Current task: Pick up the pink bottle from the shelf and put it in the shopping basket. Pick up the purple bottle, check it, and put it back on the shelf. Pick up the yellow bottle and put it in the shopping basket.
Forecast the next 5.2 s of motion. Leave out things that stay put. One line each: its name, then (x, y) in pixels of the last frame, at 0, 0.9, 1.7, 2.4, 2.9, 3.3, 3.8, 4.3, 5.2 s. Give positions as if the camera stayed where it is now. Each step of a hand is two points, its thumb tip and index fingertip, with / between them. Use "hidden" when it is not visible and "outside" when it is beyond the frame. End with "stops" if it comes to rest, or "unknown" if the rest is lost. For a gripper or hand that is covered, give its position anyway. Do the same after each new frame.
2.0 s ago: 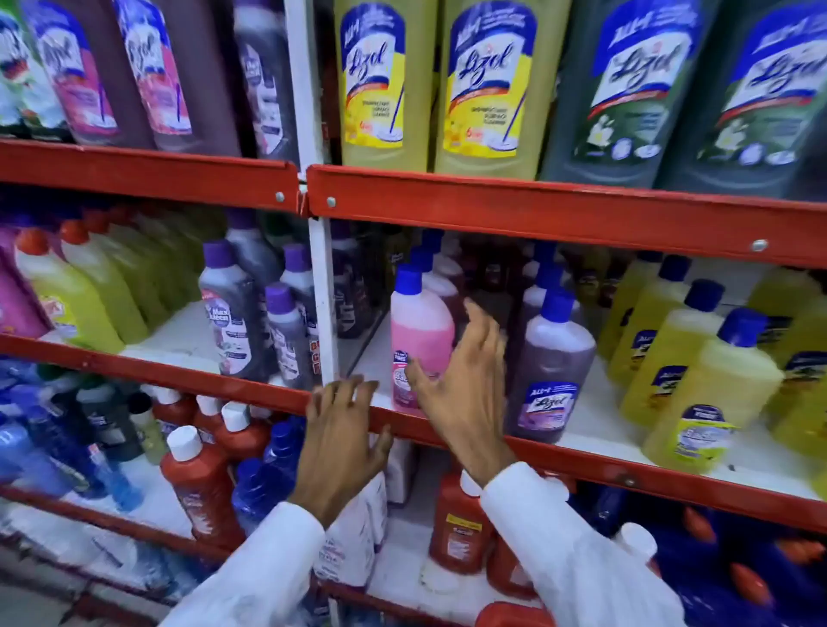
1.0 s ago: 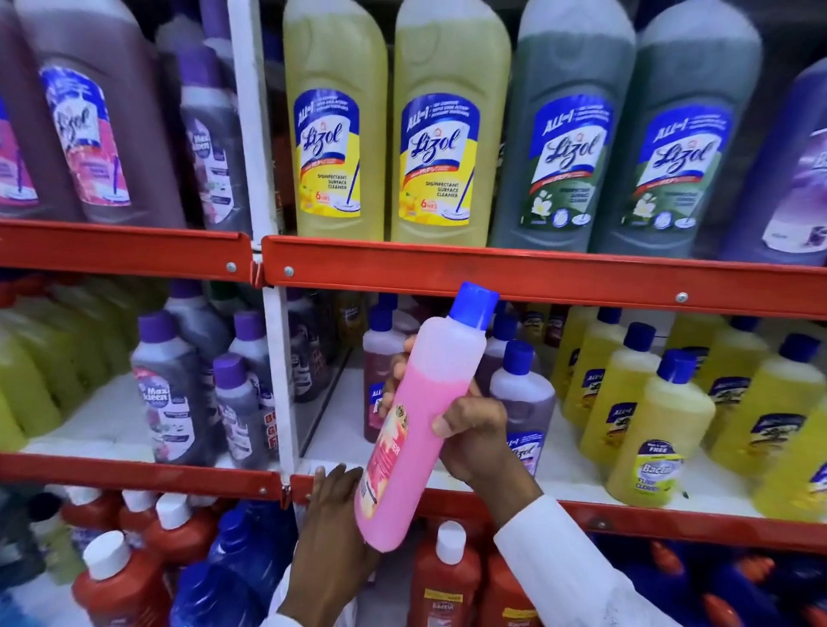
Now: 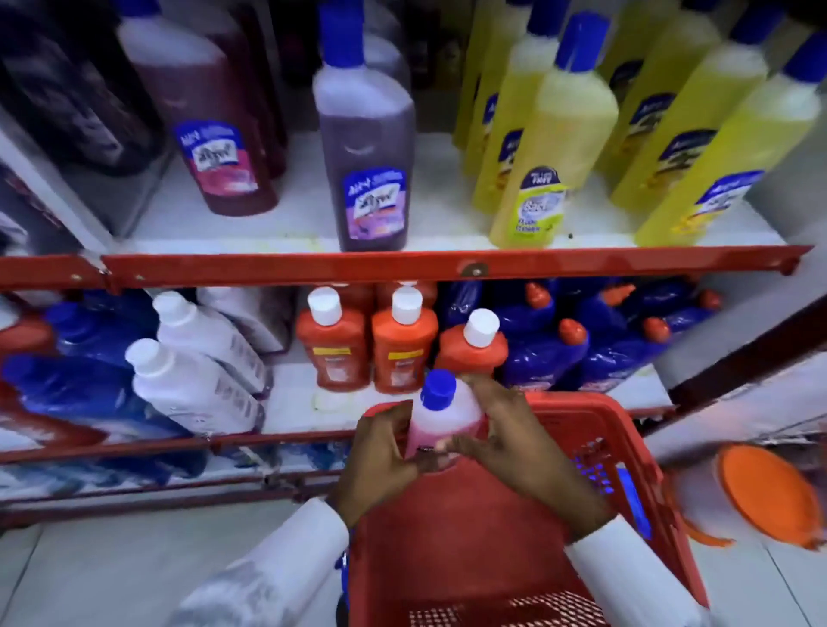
pink bottle with blue cap: (443, 420) (440, 457) hidden hidden hidden hidden hidden hidden hidden
purple Lizol bottle: (367, 155) (367, 155) (366, 144) (408, 111) (406, 87) (409, 102) (367, 149) stops
yellow Bactin bottle: (556, 149) (556, 149) (556, 149) (556, 149) (556, 149) (556, 149) (556, 149) (556, 149) (636, 129)
left hand: (453, 462)/(445, 411) (422, 479)/(427, 437) (318, 292)/(314, 242) (314, 291)/(319, 252) (318, 287)/(318, 249) (319, 291)/(318, 246) (313, 295)/(319, 248) (379, 276)/(383, 248) (460, 275)/(469, 245)
right hand: (433, 444)/(440, 385) (457, 461)/(444, 439) (302, 157)/(403, 126) (417, 108)/(350, 30) (360, 141)/(471, 12) (338, 85)/(454, 53) (311, 148)/(402, 108) (443, 189)/(482, 147) (631, 134)/(596, 75)

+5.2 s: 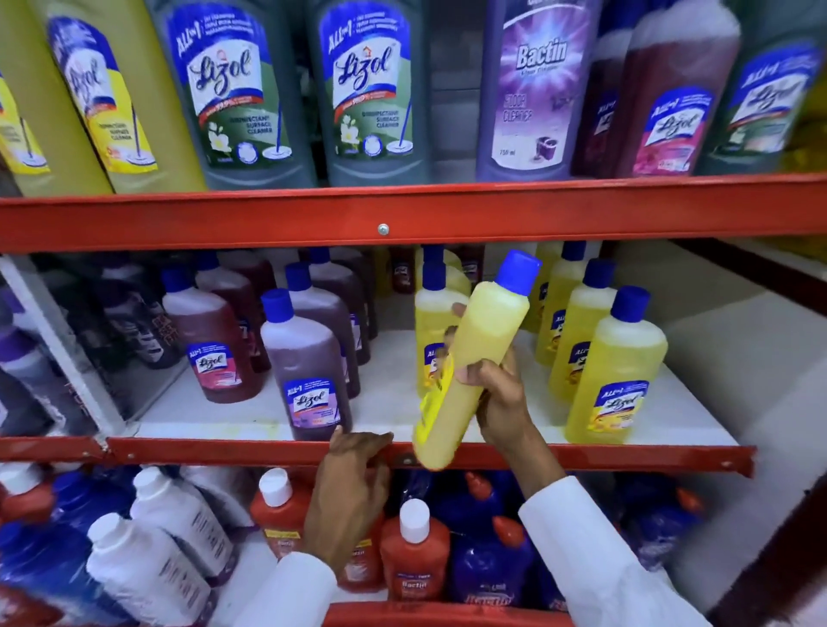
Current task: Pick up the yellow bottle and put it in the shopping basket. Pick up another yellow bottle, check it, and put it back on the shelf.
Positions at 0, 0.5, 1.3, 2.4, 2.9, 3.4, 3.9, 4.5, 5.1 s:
yellow Bactin bottle: (472, 365) (457, 372) (462, 610) outside outside hidden hidden hidden hidden
yellow Lizol bottle: (616, 371) (616, 371) (616, 371) (616, 371) (618, 360) (615, 356) (658, 391) (647, 362) (612, 371)
left hand: (378, 468)/(393, 438) (385, 479)/(391, 437) outside/(457, 612) outside/(468, 621) (506, 485)/(504, 441) (504, 470)/(507, 439) stops
right hand: (458, 372)/(444, 326) (406, 379)/(465, 330) outside/(467, 561) (517, 626)/(495, 602) (582, 400)/(650, 372) (604, 355)/(633, 316) (688, 382)/(634, 331) (607, 354)/(693, 330) (581, 368)/(653, 334)

